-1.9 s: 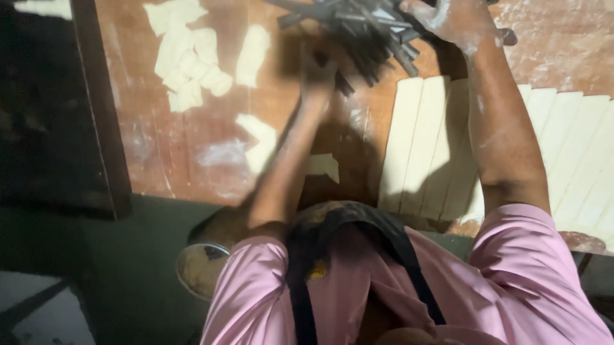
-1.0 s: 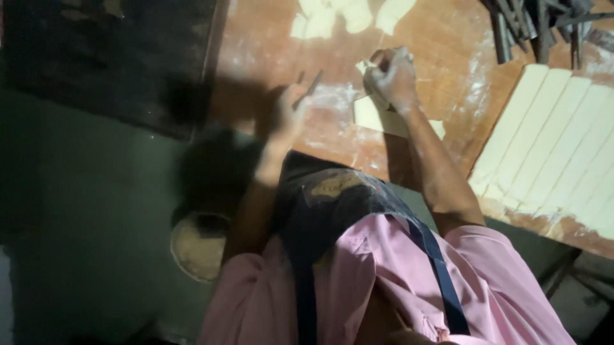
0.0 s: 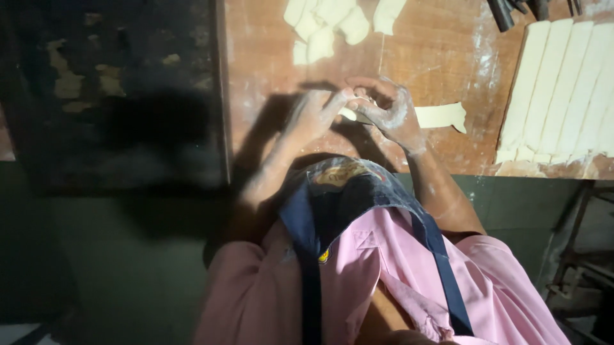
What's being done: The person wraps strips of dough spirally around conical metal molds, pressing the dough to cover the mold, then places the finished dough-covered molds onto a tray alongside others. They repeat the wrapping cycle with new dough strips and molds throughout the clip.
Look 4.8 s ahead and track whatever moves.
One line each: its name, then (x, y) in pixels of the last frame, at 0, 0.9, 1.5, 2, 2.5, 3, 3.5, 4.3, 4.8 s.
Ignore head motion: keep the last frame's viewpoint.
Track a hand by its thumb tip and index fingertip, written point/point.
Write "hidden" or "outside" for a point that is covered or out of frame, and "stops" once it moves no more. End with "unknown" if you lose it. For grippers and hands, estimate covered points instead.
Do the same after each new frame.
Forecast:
conical metal mold: (341, 101) (387, 114) (412, 113) (406, 121) (422, 94) (434, 90) (428, 93) (424, 82) (419, 80)
pale dough strip: (353, 110) (397, 101) (459, 87) (434, 101) (441, 80) (440, 86) (431, 89) (424, 84) (419, 81)
left hand: (349, 92)/(349, 103) (371, 133)/(375, 125) (388, 136)/(381, 121) (371, 143)/(375, 146) (370, 141)/(375, 133) (368, 145)/(364, 137) (367, 142)/(376, 144) (364, 120)/(371, 125) (363, 124)/(358, 115)
right hand: (351, 105)/(351, 87) (377, 120)/(383, 103) (413, 106)/(415, 94) (396, 126)/(394, 106) (394, 111)/(391, 94) (390, 133)/(387, 99) (379, 134)/(377, 103) (386, 124)/(376, 95) (387, 116)/(372, 92)

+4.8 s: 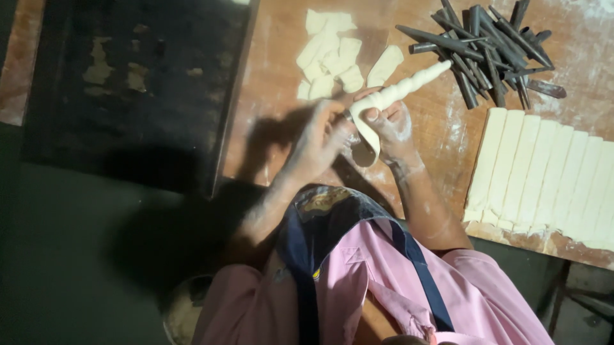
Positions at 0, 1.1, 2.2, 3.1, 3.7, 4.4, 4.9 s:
conical metal mold: (398, 91) (385, 103) (313, 116) (253, 97) (180, 2) outside outside
pale dough strip: (398, 91) (385, 103) (313, 116) (253, 97) (183, 2) outside outside
left hand: (347, 121)/(345, 118) (324, 117)/(334, 128) (329, 150)/(327, 129) (283, 128)/(279, 100) (175, 8)/(159, 11) (178, 5)/outside (182, 6)/outside
right hand: (368, 115)/(359, 101) (348, 135)/(345, 110) (361, 142)/(364, 120) (292, 143)/(309, 126) (229, 28)/(236, 17) (250, 17)/(253, 1) (391, 24)/(388, 25)

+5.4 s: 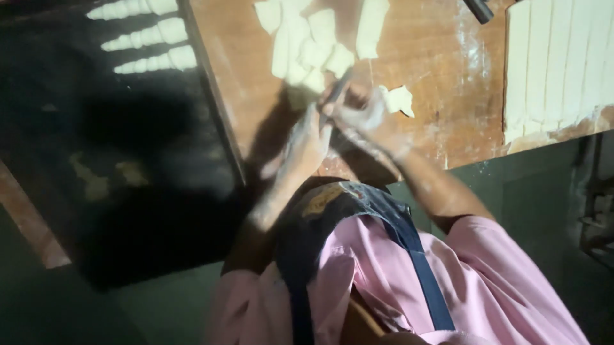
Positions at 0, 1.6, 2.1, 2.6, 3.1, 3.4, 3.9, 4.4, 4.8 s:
conical metal mold: (336, 94) (361, 47) (367, 79) (372, 114) (391, 104) (360, 129) (357, 127) (405, 122) (409, 130)
long pale dough strip: (517, 72) (501, 76) (527, 104) (385, 106) (392, 104) (458, 80) (471, 91) (491, 92) (495, 94)
left hand: (329, 126)/(316, 97) (386, 59)/(379, 59) (459, 136)/(460, 106) (386, 133)/(388, 109) (390, 141)/(390, 115) (371, 152)/(368, 135) (380, 146)/(371, 129) (402, 133)/(401, 115) (425, 124)/(408, 127)
right hand: (330, 104)/(328, 95) (533, 37)/(538, 24) outside (424, 117)/(429, 96) (440, 95)/(436, 93) (604, 49)/(594, 49) (397, 149)/(387, 134) (422, 124)/(417, 116) (423, 126)/(419, 117)

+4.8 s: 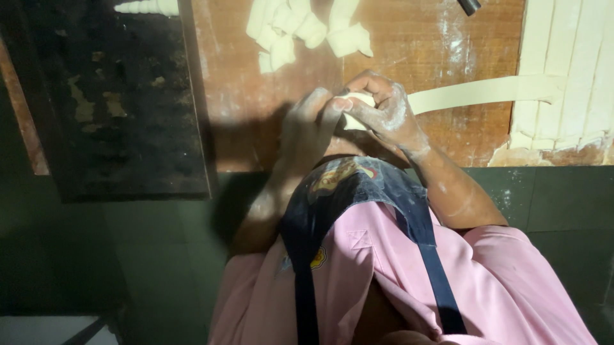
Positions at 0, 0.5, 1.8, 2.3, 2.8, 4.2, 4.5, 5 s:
conical metal mold: (329, 105) (342, 107) (357, 98) (367, 70) (372, 73) (397, 48) (392, 43) (384, 39)
long pale dough strip: (441, 97) (459, 94) (379, 65) (383, 53) (384, 57) (397, 48) (392, 43) (384, 39)
left hand: (339, 99)/(333, 105) (351, 118)/(351, 132) (326, 117)/(344, 141) (349, 115)/(331, 97) (320, 110)/(342, 130) (325, 107)/(332, 98) (332, 116)/(330, 94) (343, 102)/(325, 76)
right hand: (343, 104)/(344, 97) (365, 95)/(371, 82) (345, 112)/(346, 82) (346, 96)/(353, 60) (345, 111)/(344, 73) (350, 97)/(352, 63) (362, 85)/(357, 58) (368, 69)/(355, 49)

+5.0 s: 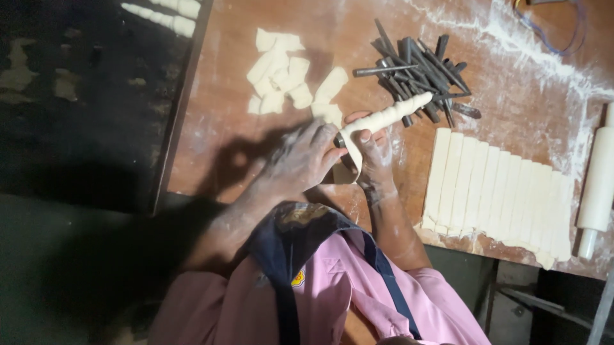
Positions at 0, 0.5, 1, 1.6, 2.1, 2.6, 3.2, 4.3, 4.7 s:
conical metal mold: (384, 118) (384, 120) (362, 131) (321, 123) (309, 109) (263, 126) (122, 66) (144, 20) (144, 20)
long pale dough strip: (384, 118) (384, 120) (362, 131) (318, 127) (309, 109) (263, 126) (122, 66) (144, 20) (144, 20)
left hand: (346, 152)/(336, 129) (343, 147)/(333, 126) (313, 135)/(315, 148) (321, 161)/(323, 142) (323, 152)/(326, 134) (300, 157)/(293, 133) (109, 61)/(91, 54) (112, 41)/(78, 2) (203, 36)/(189, 12)
right hand: (367, 135)/(351, 120) (364, 138)/(350, 119) (331, 154)/(329, 136) (324, 164)/(326, 161) (332, 162)/(328, 127) (310, 171)/(319, 146) (177, 89)/(182, 75) (256, 40)/(252, 36) (341, 73)/(341, 62)

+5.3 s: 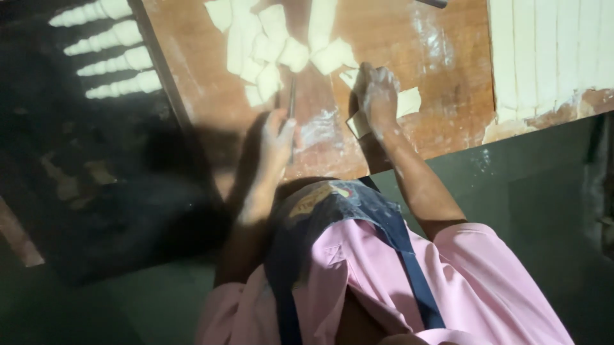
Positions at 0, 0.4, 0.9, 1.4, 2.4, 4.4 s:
conical metal mold: (291, 103) (320, 104) (330, 122) (346, 131) (385, 125) (442, 100)
short dough strip: (363, 117) (353, 112) (352, 123) (361, 122) (404, 92) (445, 81)
left hand: (293, 122)/(292, 111) (323, 110)/(321, 100) (338, 120)/(334, 120) (359, 132)/(353, 137) (376, 156)/(362, 141) (387, 143)/(403, 157)
right hand: (360, 86)/(366, 66) (353, 100)/(348, 96) (344, 113)/(345, 111) (363, 119)/(365, 115) (392, 111)/(394, 105) (415, 126)/(404, 101)

